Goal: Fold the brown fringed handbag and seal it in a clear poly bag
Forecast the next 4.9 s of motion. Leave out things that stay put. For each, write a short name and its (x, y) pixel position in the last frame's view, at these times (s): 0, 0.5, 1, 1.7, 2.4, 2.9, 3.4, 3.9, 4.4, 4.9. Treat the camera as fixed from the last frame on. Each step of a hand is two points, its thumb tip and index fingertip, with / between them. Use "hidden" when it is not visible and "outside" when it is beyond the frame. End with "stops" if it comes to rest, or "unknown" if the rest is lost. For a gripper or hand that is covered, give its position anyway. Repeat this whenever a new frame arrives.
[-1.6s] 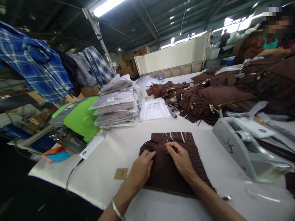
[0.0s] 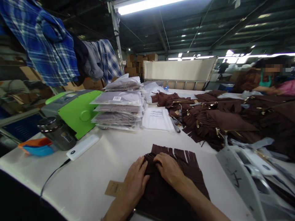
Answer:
brown fringed handbag: (170, 185) (168, 179) (165, 175) (171, 175) (169, 170) (168, 164) (166, 158) (170, 171) (170, 176) (174, 189)
left hand: (143, 174)/(146, 161) (146, 178)/(152, 164) (148, 165)/(152, 156) (149, 146)/(150, 146) (147, 151)/(145, 154) unknown
right hand: (159, 164)/(154, 163) (162, 167)/(156, 169) (170, 158)/(165, 161) (194, 151)/(193, 150) (181, 150)/(179, 148) unknown

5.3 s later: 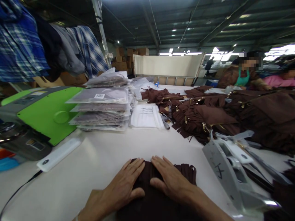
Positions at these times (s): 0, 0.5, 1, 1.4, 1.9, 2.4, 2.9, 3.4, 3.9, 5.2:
brown fringed handbag: (154, 193) (153, 191) (154, 192) (158, 194) (161, 198) (164, 201) (166, 197) (164, 197) (162, 197) (162, 199)
left hand: (142, 190)/(145, 164) (136, 178)/(142, 178) (130, 184)/(135, 180) (127, 184)/(133, 186) (125, 187)/(131, 190) (164, 168)/(165, 152) (182, 184)/(181, 158) (180, 201)/(190, 184) (180, 185)/(180, 190) outside/(184, 189)
right hand: (153, 183)/(152, 160) (157, 181)/(151, 181) (148, 187)/(143, 187) (141, 190)/(136, 186) (139, 192)/(138, 189) (198, 166)/(196, 163) (196, 171)/(193, 163) (193, 183)/(194, 178) (198, 190)/(197, 190) (194, 195)/(188, 175)

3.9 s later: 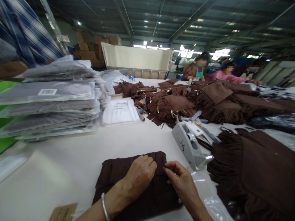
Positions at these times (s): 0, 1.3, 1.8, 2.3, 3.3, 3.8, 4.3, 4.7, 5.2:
brown fringed handbag: (136, 185) (134, 188) (124, 202) (130, 181) (131, 179) (127, 190) (135, 199) stops
brown cardboard hang tag: (64, 213) (64, 213) (64, 213) (64, 213) (64, 213) (63, 220) outside outside (59, 201)
left hand: (152, 169)/(153, 173) (153, 208)/(154, 171) (105, 168)/(111, 156) (116, 156)/(122, 147) (116, 217)/(127, 186) (75, 219)/(82, 192) outside outside (55, 207)/(63, 185)
right hand: (165, 168)/(166, 167) (162, 172)/(158, 158) (149, 182)/(143, 173) (145, 147)/(141, 140) (148, 194)/(136, 185) (139, 213)/(127, 180) outside outside outside

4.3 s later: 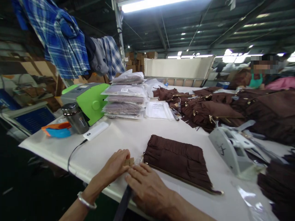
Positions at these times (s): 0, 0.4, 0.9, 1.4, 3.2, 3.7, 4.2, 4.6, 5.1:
brown cardboard hang tag: (130, 162) (125, 153) (135, 143) (151, 143) (151, 140) stops
plastic-wrapped folded strap: hidden hidden hidden hidden hidden hidden hidden (213, 185) (179, 160)
left hand: (127, 165)/(128, 161) (127, 155)/(126, 154) (135, 143)/(134, 137) (149, 141)/(150, 137) (205, 188)/(207, 186) unknown
right hand: (132, 195)/(127, 179) (135, 200)/(137, 195) (159, 195)/(164, 191) (166, 171)/(168, 180) unknown

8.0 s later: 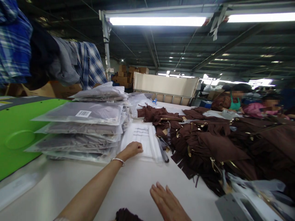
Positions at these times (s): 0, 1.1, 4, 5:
brown fringed handbag: (129, 216) (129, 216) outside outside
clear poly bag with printed text: (141, 140) (139, 142) (162, 220) outside
left hand: (143, 150)/(140, 151) (143, 157)/(140, 157) outside unknown
right hand: (154, 213)/(148, 186) (150, 158)/(151, 160) unknown

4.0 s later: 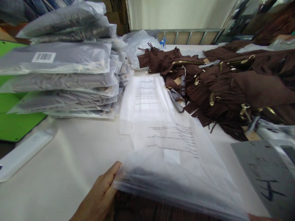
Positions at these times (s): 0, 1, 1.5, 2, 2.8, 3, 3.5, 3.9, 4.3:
brown fringed handbag: (171, 201) (168, 209) (166, 213) outside outside outside outside outside outside
clear poly bag with printed text: (173, 163) (167, 179) (164, 188) outside outside outside outside outside outside

